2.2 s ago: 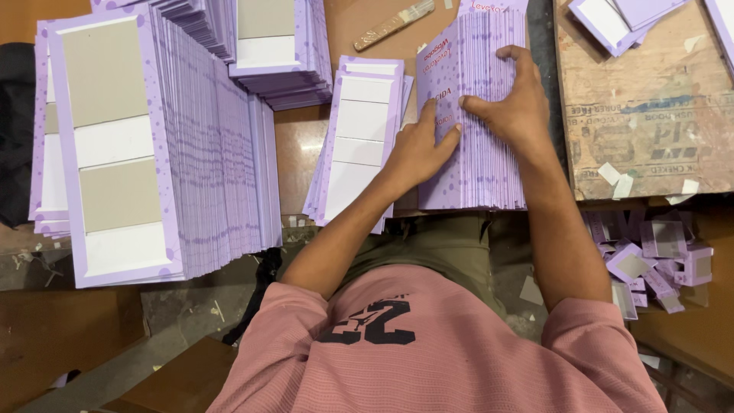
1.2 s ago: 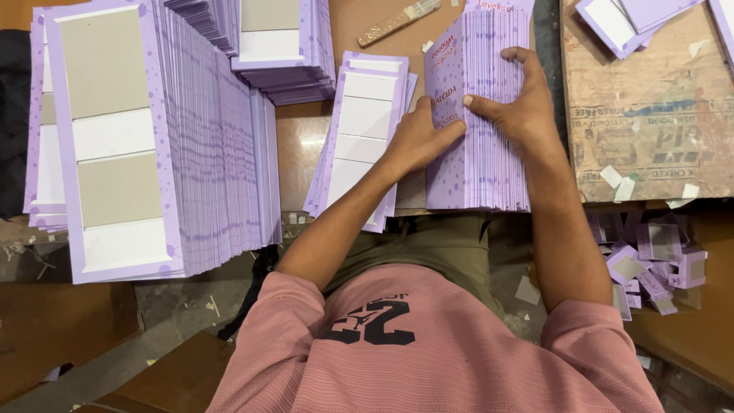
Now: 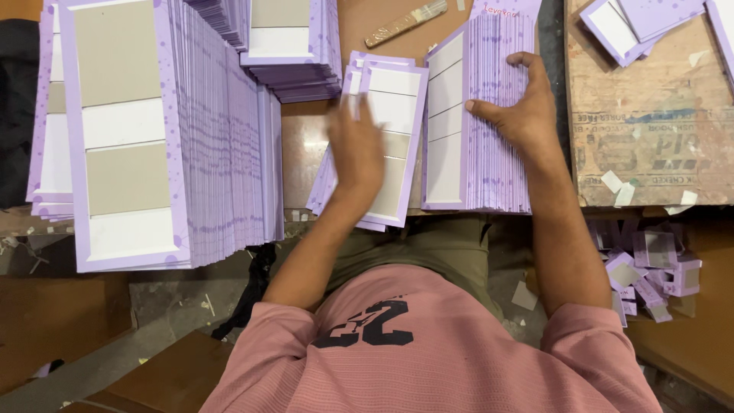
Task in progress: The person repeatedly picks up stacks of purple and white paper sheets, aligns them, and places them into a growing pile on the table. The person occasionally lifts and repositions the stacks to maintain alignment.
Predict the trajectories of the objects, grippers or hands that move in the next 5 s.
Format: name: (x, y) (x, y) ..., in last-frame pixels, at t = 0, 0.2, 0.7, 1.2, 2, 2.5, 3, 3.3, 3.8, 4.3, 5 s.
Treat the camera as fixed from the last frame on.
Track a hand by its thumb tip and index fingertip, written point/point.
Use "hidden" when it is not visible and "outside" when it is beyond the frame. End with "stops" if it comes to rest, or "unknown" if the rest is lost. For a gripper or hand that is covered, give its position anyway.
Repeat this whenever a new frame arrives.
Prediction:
thick stack of purple cards: (498, 115) (495, 116) (489, 117) (490, 120) (490, 119) (488, 121) (483, 118) (476, 121) (482, 118) (522, 137) (516, 129)
purple card with white panels: (444, 119) (444, 120) (440, 122) (441, 124) (442, 128) (431, 170) (429, 192) (427, 167) (372, 113) (362, 112) (362, 112)
purple card with white and grey panels: hidden hidden hidden hidden hidden (450, 69) (440, 97) (437, 111) (438, 118) (488, 133) (486, 121)
left hand: (383, 129)/(361, 95) (471, 156)/(441, 111) (468, 140)/(433, 106) (458, 130)/(434, 99) (467, 68)/(452, 43) (461, 102)/(450, 75) (450, 244)/(436, 176) (395, 264)/(399, 203) (406, 164)/(386, 129) (420, 163)/(414, 138) (493, 112)/(488, 100)
right hand: (471, 103)/(509, 65) (468, 103)/(506, 62) (467, 105)/(502, 64) (468, 106)/(502, 68) (468, 106)/(504, 69) (468, 105)/(510, 69) (455, 101)/(504, 55) (453, 97)/(499, 54) (453, 137)/(496, 72) (493, 147)/(540, 93) (484, 138)/(531, 87)

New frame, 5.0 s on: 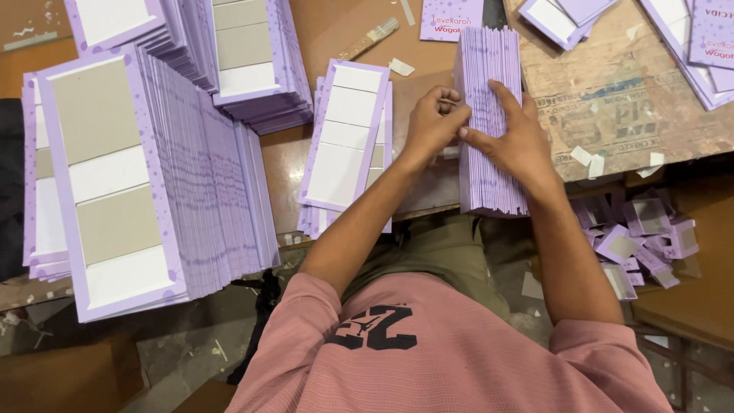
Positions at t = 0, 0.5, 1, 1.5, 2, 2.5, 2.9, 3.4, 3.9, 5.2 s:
thick stack of purple cards: (491, 122) (493, 119) (497, 118) (496, 117) (496, 116) (496, 117) (500, 114) (505, 112) (502, 112) (498, 123)
purple card with white and grey panels: (461, 120) (464, 119) (468, 118) (467, 116) (468, 115) (469, 115) (470, 114) (467, 116) (450, 124) (340, 138)
left hand: (466, 110)/(459, 100) (468, 108)/(457, 95) (472, 100)/(461, 85) (464, 106)/(456, 86) (466, 95)/(457, 76) (469, 92)/(462, 79) (478, 90)/(460, 69) (475, 88)/(454, 63) (451, 94)/(434, 73) (477, 113)/(458, 90)
right hand: (461, 137)/(495, 81) (462, 138)/(499, 83) (465, 136)/(502, 79) (465, 136)/(503, 79) (462, 137)/(500, 79) (461, 139)/(500, 82) (467, 136)/(501, 78) (468, 130)/(503, 76) (477, 133)/(503, 79) (474, 137)/(502, 87)

